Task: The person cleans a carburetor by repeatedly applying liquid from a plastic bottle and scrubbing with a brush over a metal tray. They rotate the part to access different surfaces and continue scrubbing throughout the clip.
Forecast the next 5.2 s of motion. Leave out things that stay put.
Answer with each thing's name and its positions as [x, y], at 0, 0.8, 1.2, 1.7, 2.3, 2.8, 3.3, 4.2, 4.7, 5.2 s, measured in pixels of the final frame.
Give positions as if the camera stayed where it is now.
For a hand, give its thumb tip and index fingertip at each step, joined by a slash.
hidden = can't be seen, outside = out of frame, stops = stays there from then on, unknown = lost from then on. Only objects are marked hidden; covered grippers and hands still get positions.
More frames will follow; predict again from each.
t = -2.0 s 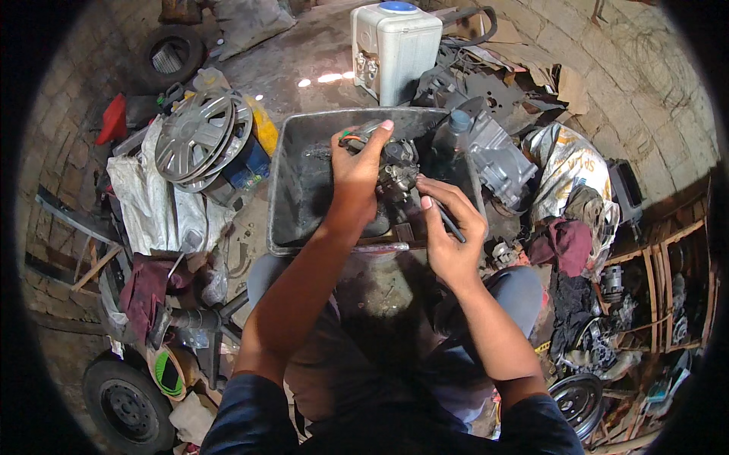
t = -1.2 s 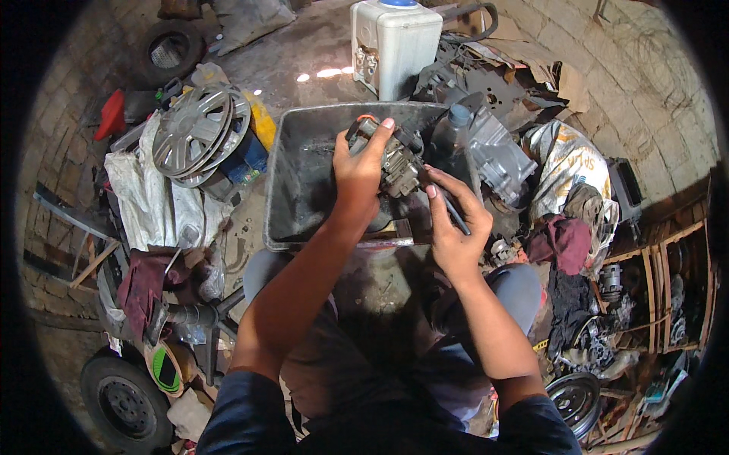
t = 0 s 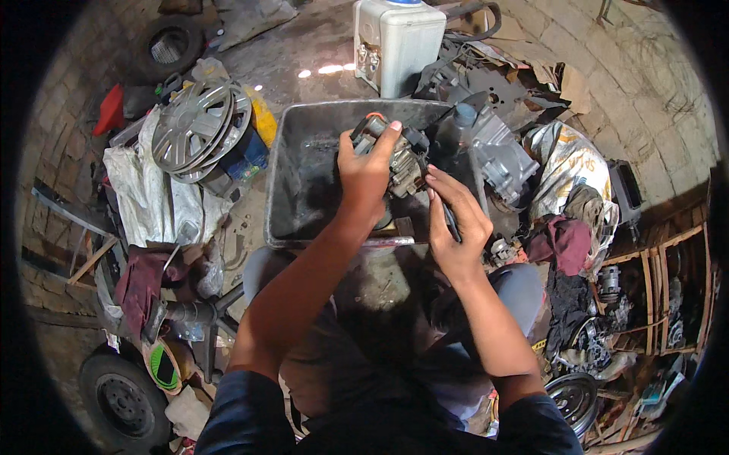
thin dark-handled brush: [445, 209] [440, 212] [450, 217] [442, 219] [445, 213] [437, 224] [446, 218] [452, 217] [443, 220] [452, 218]
left hand: [395, 126]/[378, 128] [394, 127]/[375, 125] [400, 125]/[380, 124] [400, 127]/[370, 117] [397, 129]/[366, 119] [401, 127]/[374, 122] [395, 126]/[369, 118] [402, 128]/[371, 115] [413, 134]/[377, 109] [396, 118]/[372, 111]
right hand: [433, 194]/[431, 178] [428, 198]/[425, 185] [438, 196]/[435, 185] [428, 201]/[424, 189] [428, 197]/[422, 190] [424, 204]/[418, 195] [428, 200]/[422, 192] [438, 197]/[434, 188] [429, 202]/[426, 189] [442, 195]/[440, 183]

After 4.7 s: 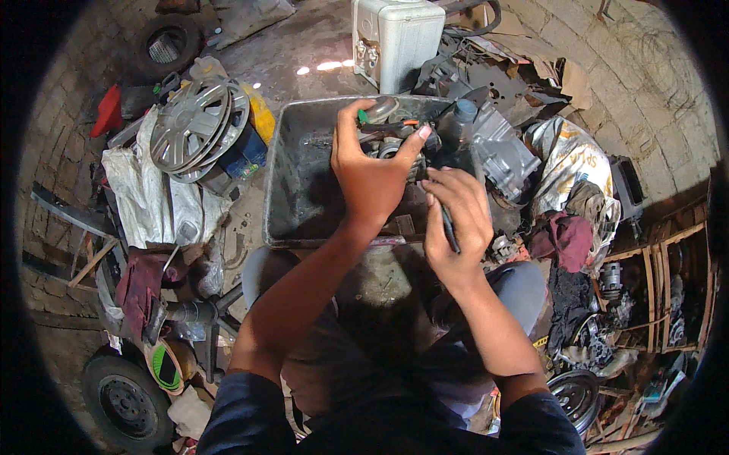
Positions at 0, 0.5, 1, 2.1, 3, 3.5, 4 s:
thin dark-handled brush: [445, 218] [454, 216] [449, 220] [461, 218] [456, 211] [454, 195] [460, 198]
left hand: [414, 131]/[377, 105] [396, 114]/[372, 107] [398, 117]/[378, 112] [411, 133]/[375, 102] [422, 139]/[378, 100] [416, 144]/[379, 108] [416, 138]/[383, 104]
right hand: [430, 199]/[428, 186] [444, 193]/[442, 181] [436, 197]/[434, 183] [446, 200]/[442, 186] [444, 192]/[444, 184] [447, 180]/[441, 185] [447, 180]/[442, 176]

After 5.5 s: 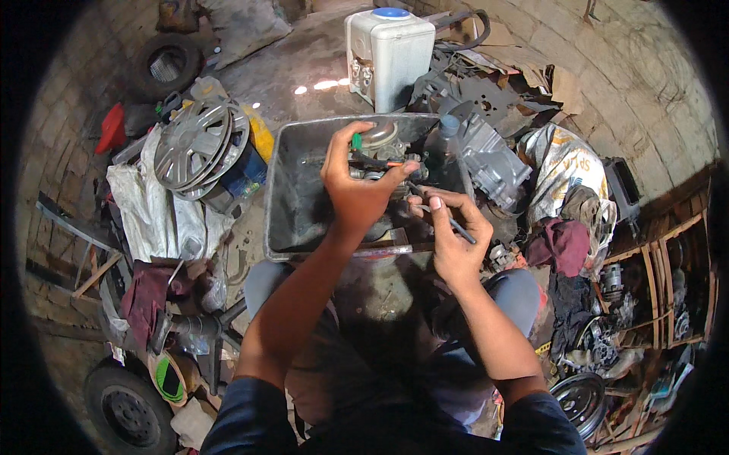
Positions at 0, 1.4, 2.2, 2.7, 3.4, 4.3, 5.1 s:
metal carburetor: [385, 164] [386, 161] [386, 161] [385, 157] [383, 160] [371, 158] [376, 157]
thin dark-handled brush: [445, 216] [444, 215] [445, 213] [449, 221] [463, 210] [437, 236] [434, 236]
left hand: [414, 164]/[372, 129] [410, 155]/[367, 126] [392, 150]/[364, 122] [397, 150]/[362, 123] [364, 136]/[354, 120] [318, 143]/[338, 115] [325, 132]/[344, 118]
right hand: [435, 196]/[427, 193] [432, 195]/[421, 199] [428, 198]/[427, 189] [431, 203]/[432, 194] [453, 193]/[443, 190] [423, 225]/[431, 210] [416, 223]/[421, 211]

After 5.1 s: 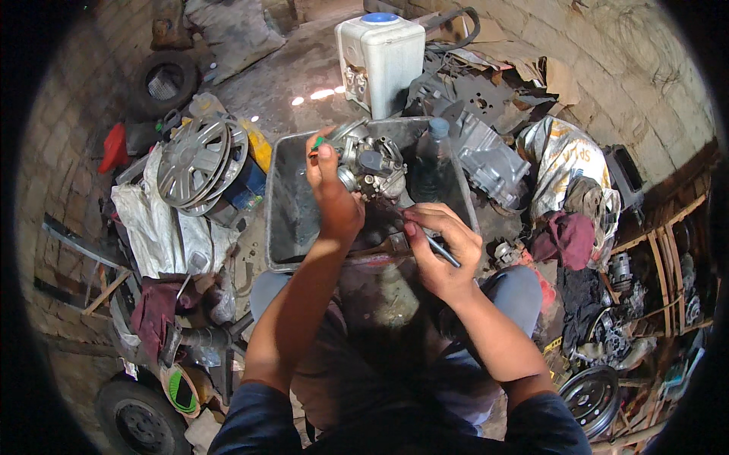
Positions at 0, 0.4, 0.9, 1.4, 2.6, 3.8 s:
metal carburetor: [367, 165] [370, 166] [369, 168] [335, 170] [346, 161] [338, 156]
thin dark-handled brush: [428, 239] [426, 236] [436, 223] [429, 203] [437, 230] hidden
plastic bottle with blue cap: [429, 157] [429, 157] [429, 157] [429, 157] [436, 140] [447, 233]
left hand: [315, 145]/[333, 129] [325, 143]/[339, 131] [348, 139]/[341, 129] [337, 142]/[316, 134] [317, 135]/[326, 132] [342, 132]/[327, 119]
right hand: [409, 228]/[413, 216] [408, 222]/[410, 208] [416, 210]/[413, 195] [433, 207]/[425, 202] [423, 148]/[447, 125] [430, 226]/[455, 194]

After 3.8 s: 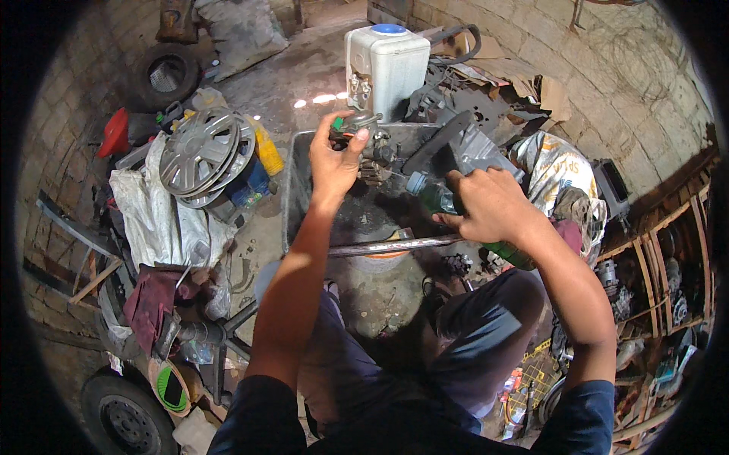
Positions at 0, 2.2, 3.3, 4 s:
plastic bottle with blue cap: [469, 214] [474, 205] [454, 207] [448, 209]
left hand: [369, 128]/[352, 116] [310, 117]/[345, 107] [359, 124]/[330, 125] [363, 126]/[328, 122]
right hand: [443, 217]/[465, 190] [452, 207]/[474, 180] [433, 209]/[455, 183] [431, 210]/[450, 185]

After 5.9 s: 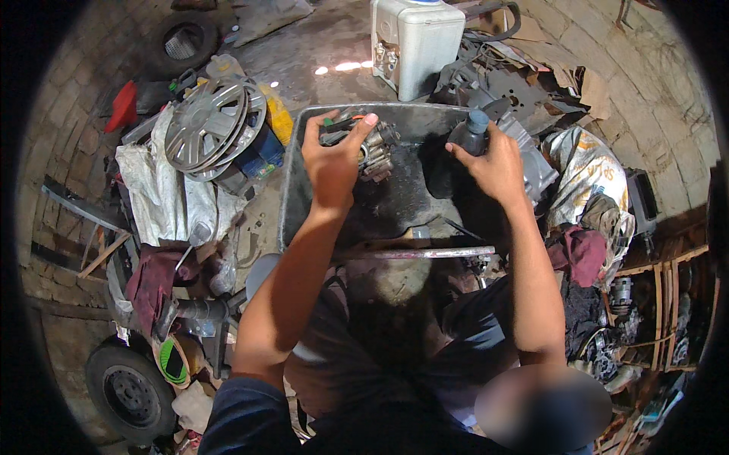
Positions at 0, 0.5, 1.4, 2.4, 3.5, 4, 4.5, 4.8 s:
metal carburetor: [368, 148] [381, 156] [396, 159] [409, 163] [418, 153] [412, 162] [396, 165] [407, 167]
thin dark-handled brush: [457, 226] [457, 226] [456, 219] hidden [461, 177] [454, 172] [503, 214] [481, 231]
left hand: [369, 117]/[347, 112] [397, 139]/[371, 122] [409, 141]/[386, 122] [402, 146]/[395, 124] [408, 122]/[416, 106] [401, 126]/[413, 107] [398, 137]/[400, 115] [409, 140]/[407, 119]
right hand: [450, 147]/[474, 132] [447, 159]/[469, 136] [462, 223]/[453, 207] [436, 162]/[462, 116] [449, 152]/[465, 117] [455, 150]/[465, 112] [470, 191]/[458, 188] [465, 208]/[457, 197]

